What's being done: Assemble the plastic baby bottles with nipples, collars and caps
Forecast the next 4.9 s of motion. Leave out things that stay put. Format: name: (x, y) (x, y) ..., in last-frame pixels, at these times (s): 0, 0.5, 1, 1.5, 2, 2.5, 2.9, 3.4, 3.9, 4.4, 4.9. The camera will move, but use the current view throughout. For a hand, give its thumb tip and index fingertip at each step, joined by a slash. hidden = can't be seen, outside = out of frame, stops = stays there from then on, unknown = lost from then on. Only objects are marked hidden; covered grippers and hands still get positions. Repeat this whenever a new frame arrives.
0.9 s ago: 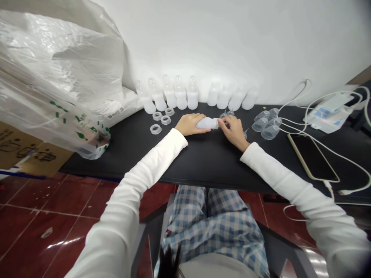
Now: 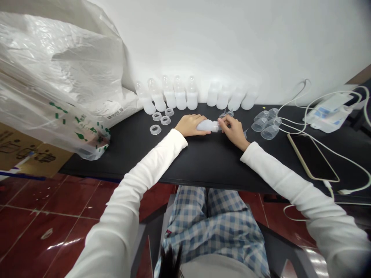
white plastic baby bottle: (203, 125) (202, 123) (203, 125) (201, 123) (202, 125) (202, 124) (203, 124) (206, 124) (207, 121) (203, 118) (203, 118)
screw collar with nipple fitted: (216, 126) (214, 123) (214, 127) (214, 123) (214, 126) (214, 124) (216, 124) (218, 124) (219, 120) (214, 115) (214, 117)
clear plastic bottle cap: (256, 127) (256, 127) (256, 127) (256, 127) (256, 127) (256, 127) (256, 127) (256, 127) (256, 127) (252, 125) (249, 124)
left hand: (210, 133)/(205, 121) (208, 130)/(203, 118) (209, 133)/(204, 121) (208, 130)/(203, 119) (209, 133)/(204, 122) (208, 131)/(204, 120) (210, 133)/(205, 119) (213, 132)/(208, 117) (214, 130)/(208, 114) (210, 124)/(202, 114) (209, 125)/(203, 114)
right hand: (217, 119)/(221, 126) (217, 122)/(215, 115) (214, 123)/(216, 125) (211, 129)/(211, 117) (211, 126)/(214, 124) (211, 128)/(211, 119) (212, 126)/(213, 122) (216, 122)/(217, 123) (216, 121)/(217, 119) (248, 103)/(249, 107) (241, 114)/(250, 117)

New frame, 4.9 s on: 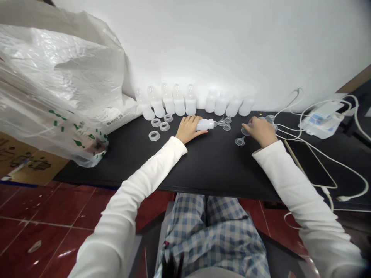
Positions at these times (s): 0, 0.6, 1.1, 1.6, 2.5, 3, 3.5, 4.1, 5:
white plastic baby bottle: (201, 124) (199, 125) (200, 128) (201, 129) (207, 131) stops
screw collar with nipple fitted: (212, 124) (209, 125) (212, 128) (213, 129) (219, 133) stops
clear plastic bottle cap: (246, 130) (224, 123) (217, 128) (218, 129) (222, 133) stops
left hand: (207, 131)/(201, 120) (204, 132)/(200, 120) (207, 136)/(202, 123) (207, 138)/(202, 124) (213, 141)/(209, 126) (213, 142)/(208, 127) (213, 141)/(207, 126) (215, 143)/(211, 127) (215, 141)/(211, 127)
right hand: (238, 120)/(247, 123) (224, 127)/(223, 119) (216, 134)/(213, 127) (216, 134)/(213, 125) (222, 126)/(221, 129) (219, 129)/(219, 130) (221, 125)/(221, 130) stops

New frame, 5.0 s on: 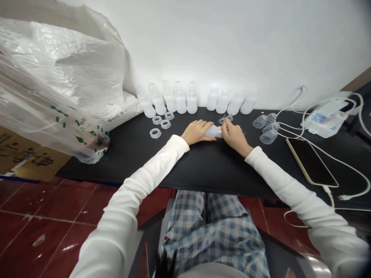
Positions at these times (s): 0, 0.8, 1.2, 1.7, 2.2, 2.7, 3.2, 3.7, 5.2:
white plastic baby bottle: (210, 131) (199, 115) (206, 118) (207, 118) (209, 124) (201, 112) (198, 110) (201, 106) (200, 104)
screw collar with nipple fitted: (220, 132) (208, 109) (215, 113) (216, 113) (221, 120) (206, 105) (199, 99) (202, 95) (201, 92)
clear plastic bottle cap: (221, 132) (211, 107) (219, 109) (220, 110) (228, 119) (208, 99) (199, 93) (202, 88) (202, 86)
translucent collar ring: (165, 124) (165, 124) (165, 124) (165, 124) (165, 124) (165, 124) (165, 124) (165, 124) (206, 120)
clear silicone nipple: hidden (243, 134) (243, 134) (243, 134) hidden hidden hidden (221, 135) (217, 133)
left hand: (217, 139)/(212, 125) (206, 117)/(203, 109) (212, 121)/(208, 110) (211, 123)/(211, 113) (214, 129)/(215, 117) (204, 117)/(200, 109) (202, 117)/(194, 109) (204, 114)/(198, 111) (206, 127)/(207, 119)
right hand: (222, 124)/(221, 127) (224, 122)/(221, 123) (220, 128)/(218, 110) (221, 127)/(218, 111) (222, 122)/(225, 114) (227, 123)/(225, 120) (229, 132)/(233, 131) (216, 136)/(217, 127) (215, 137)/(217, 122)

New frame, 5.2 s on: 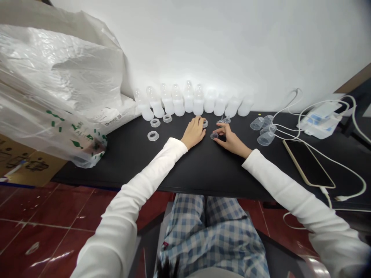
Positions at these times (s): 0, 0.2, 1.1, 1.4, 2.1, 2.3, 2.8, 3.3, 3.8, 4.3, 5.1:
translucent collar ring: (204, 123) (204, 124) (212, 131) stops
left hand: (204, 130)/(205, 121) (204, 129)/(205, 118) (211, 124)/(211, 128) (217, 127)/(217, 131) (217, 131)/(218, 127) (216, 130)/(213, 126) (217, 133)/(210, 132) (216, 132)/(210, 131) (217, 130)/(212, 130) (218, 132)/(211, 132) (218, 133)/(213, 130)
right hand: (213, 140)/(215, 125) (214, 138)/(214, 124) (213, 134)/(218, 133) (216, 130)/(222, 132) (214, 130)/(221, 127) (213, 131)/(215, 131) (212, 132)/(217, 134) stops

